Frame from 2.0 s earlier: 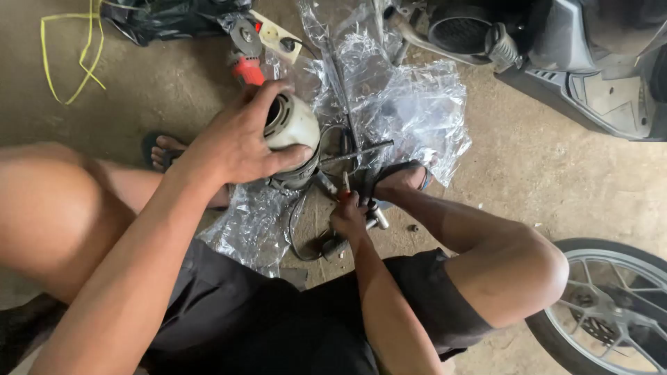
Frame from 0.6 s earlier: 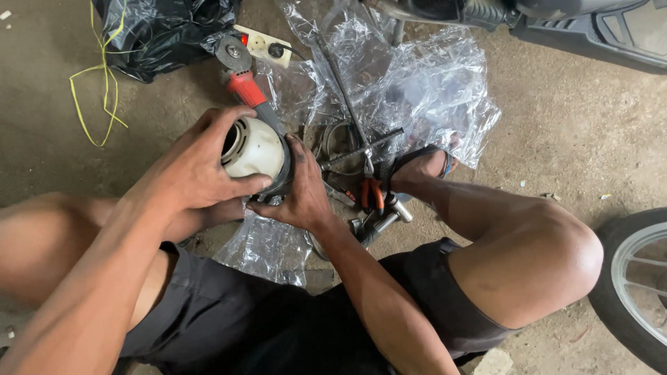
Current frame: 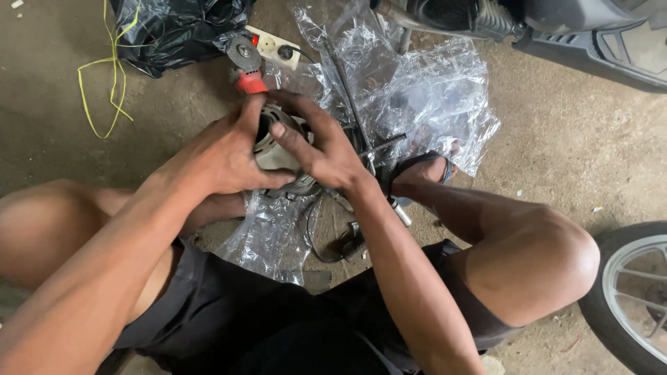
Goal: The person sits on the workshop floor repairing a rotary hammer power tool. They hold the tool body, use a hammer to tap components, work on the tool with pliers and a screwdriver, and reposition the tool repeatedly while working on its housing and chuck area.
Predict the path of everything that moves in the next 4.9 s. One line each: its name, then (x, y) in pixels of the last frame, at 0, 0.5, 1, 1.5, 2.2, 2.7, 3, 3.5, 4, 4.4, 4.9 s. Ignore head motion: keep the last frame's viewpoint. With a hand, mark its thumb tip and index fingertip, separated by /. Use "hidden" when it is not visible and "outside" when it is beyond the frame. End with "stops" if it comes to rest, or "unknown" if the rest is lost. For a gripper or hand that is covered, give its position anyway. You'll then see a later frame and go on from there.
grey cylindrical body with white vented cap: (287, 154) (286, 139) (300, 127) (297, 132) (294, 208) (252, 165) (245, 142) (246, 144) (240, 144) (236, 146) (243, 150)
metal hammer with black handle: (399, 215) (399, 215) (399, 215) (399, 215) (399, 215) (399, 215) (385, 211) (374, 231) (346, 199) (293, 162) (291, 167)
left hand: (289, 180)/(269, 107) (296, 173)/(270, 101) (309, 162)/(290, 88) (312, 165)/(293, 89) (306, 264)/(286, 182) (271, 204)/(234, 125) (247, 164)/(207, 91) (245, 164)/(214, 95) (245, 165)/(215, 94) (244, 168)/(213, 99) (242, 168)/(213, 101)
right hand: (272, 130)/(270, 94) (291, 108)/(285, 93) (314, 96)/(310, 77) (314, 98)/(304, 81) (311, 237)/(305, 182) (342, 119)/(340, 107) (371, 211)/(381, 229) (364, 244)/(372, 235) (339, 191)/(342, 196) (258, 180)/(285, 151) (252, 190)/(289, 160)

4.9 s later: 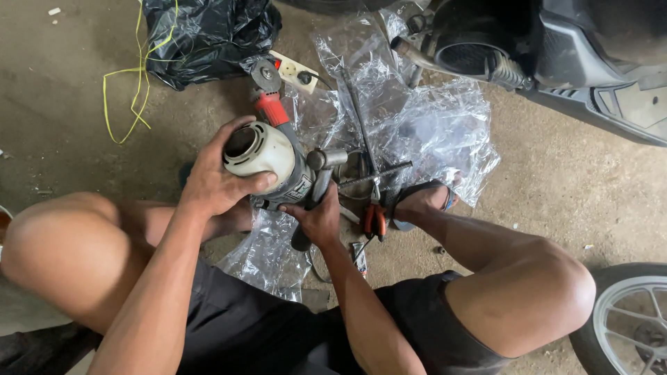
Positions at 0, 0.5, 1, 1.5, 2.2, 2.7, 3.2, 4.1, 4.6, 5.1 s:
grey cylindrical body with white vented cap: (275, 168) (276, 165) (274, 168) (272, 166) (272, 176) (279, 175) (276, 171) (283, 181) (285, 175) (269, 158)
metal hammer with black handle: (320, 187) (320, 188) (334, 193) (340, 192) (250, 168) (258, 162) (302, 158) (287, 185) (290, 167) (359, 206)
left hand: (280, 185)/(258, 121) (283, 183)/(263, 121) (285, 189)/(264, 121) (289, 180)/(263, 114) (288, 190)/(271, 122) (293, 196)/(270, 122) (286, 188)/(264, 121) (295, 195)/(281, 145) (297, 195)/(281, 133) (285, 151)/(248, 105)
right hand: (275, 205)/(312, 179) (277, 208)/(314, 183) (309, 204)/(326, 204) (334, 206)/(350, 188) (313, 163)/(293, 124) (325, 171)/(311, 115) (353, 170)/(347, 109) (332, 189)/(324, 142) (339, 170)/(330, 112) (351, 206)/(370, 183)

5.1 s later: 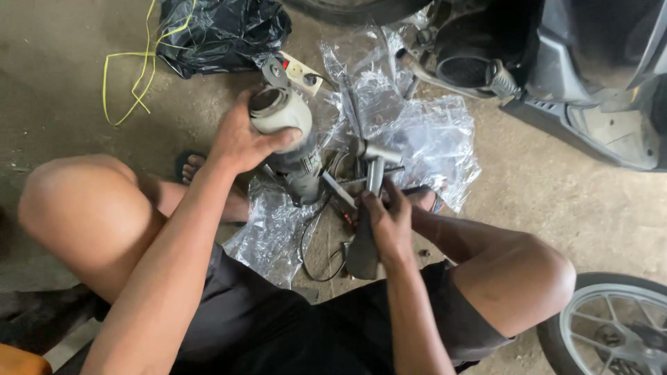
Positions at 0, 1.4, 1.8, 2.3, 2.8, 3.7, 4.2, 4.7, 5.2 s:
left hand: (308, 136)/(275, 93) (284, 134)/(248, 110) (282, 139)/(251, 113) (289, 145)/(264, 109) (289, 151)/(266, 109) (288, 161)/(263, 115) (289, 164)/(265, 116) (291, 157)/(253, 121) (294, 158)/(256, 119)
right hand: (362, 195)/(378, 177) (323, 195)/(321, 185) (331, 202)/(328, 195) (266, 198)/(302, 130) (274, 193)/(301, 135) (284, 195)/(305, 139) (283, 193)/(305, 140) (285, 192)/(308, 140) (289, 194)/(309, 142)

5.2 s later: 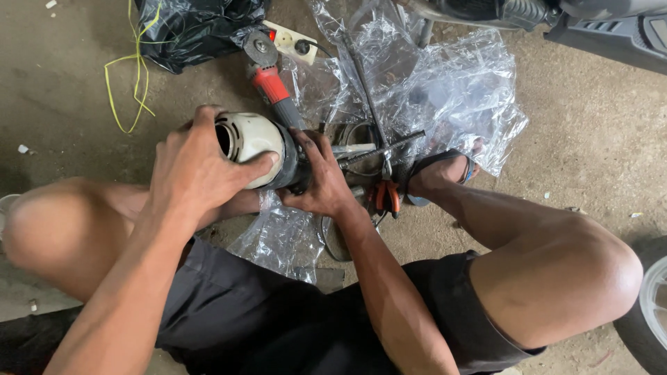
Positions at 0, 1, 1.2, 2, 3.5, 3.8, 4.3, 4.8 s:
grey cylindrical body with white vented cap: (270, 152) (276, 149) (278, 149) (277, 143) (276, 134) (282, 133) (284, 136) (290, 139)
left hand: (266, 159)/(219, 120) (282, 159)/(228, 115) (278, 153)/(236, 106) (278, 140)/(243, 98) (275, 126)/(247, 82) (284, 133)/(261, 85) (278, 140)/(266, 84) (282, 144)/(278, 92)
right hand: (283, 193)/(291, 130) (286, 188)/(295, 127) (284, 188)/(295, 126) (280, 185)/(300, 124) (269, 187)/(305, 124) (270, 185)/(313, 127) stops

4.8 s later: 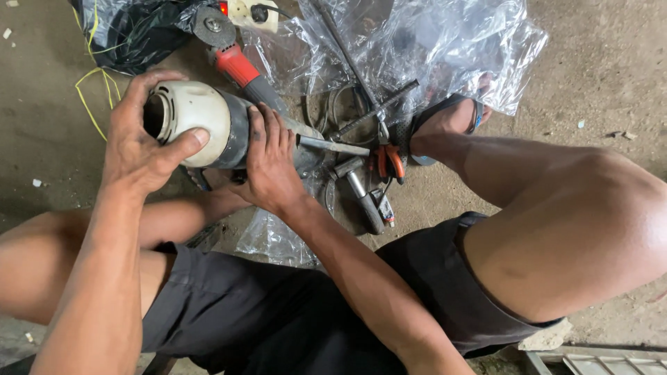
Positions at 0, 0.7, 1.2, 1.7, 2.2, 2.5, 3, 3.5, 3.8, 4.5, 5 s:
grey cylindrical body with white vented cap: (223, 129) (224, 133) (224, 129) (213, 152) (187, 179) (229, 179) (232, 186) (228, 163) (188, 160) (201, 154) (192, 159)
metal hammer with black handle: (362, 193) (362, 193) (362, 193) (362, 193) (362, 193) (362, 193) (362, 193) (362, 193) (362, 193) (353, 193) (305, 129)
left hand: (200, 139)/(181, 81) (207, 138)/(179, 84) (221, 144)/(174, 77) (252, 169)/(177, 107) (272, 200)/(219, 130) (264, 219)/(208, 140) (267, 230)/(217, 143) (216, 194)/(157, 126) (179, 160)/(134, 122) (171, 161)/(130, 127) (201, 173)/(139, 128)
right hand: (223, 178)/(254, 108) (223, 176)/(257, 113) (221, 188)/(260, 120) (278, 160)/(267, 137) (64, 158)/(118, 89) (35, 89)/(85, 12) (149, 115)/(185, 85) (265, 135)/(284, 134) (340, 163)/(350, 160) (344, 187)/(356, 184) (275, 119)/(294, 124)

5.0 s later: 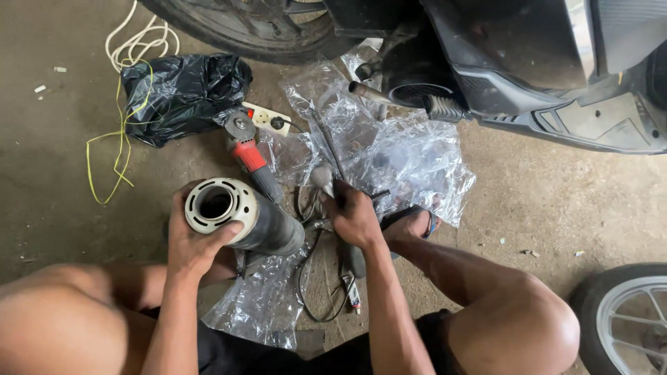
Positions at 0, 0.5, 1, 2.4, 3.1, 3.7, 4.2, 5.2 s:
grey cylindrical body with white vented cap: (246, 219) (245, 214) (240, 212) (253, 229) (262, 225) (251, 224) stops
metal hammer with black handle: (338, 208) (253, 179) (250, 181) (317, 248) (323, 246) (320, 224) (296, 235) (357, 221)
left hand: (251, 231)/(209, 188) (256, 226)/(212, 182) (255, 222)/(213, 177) (263, 251)/(221, 200) (248, 266)/(226, 204) (258, 256)/(224, 204) (256, 255)/(224, 203) (259, 251)/(212, 198)
right hand: (317, 198)/(328, 203) (251, 190)/(265, 181) (250, 200)/(262, 183) (299, 219)/(307, 228) (306, 233)/(302, 226) (301, 212)/(308, 234) (284, 235)/(294, 243) (345, 196)/(340, 233)

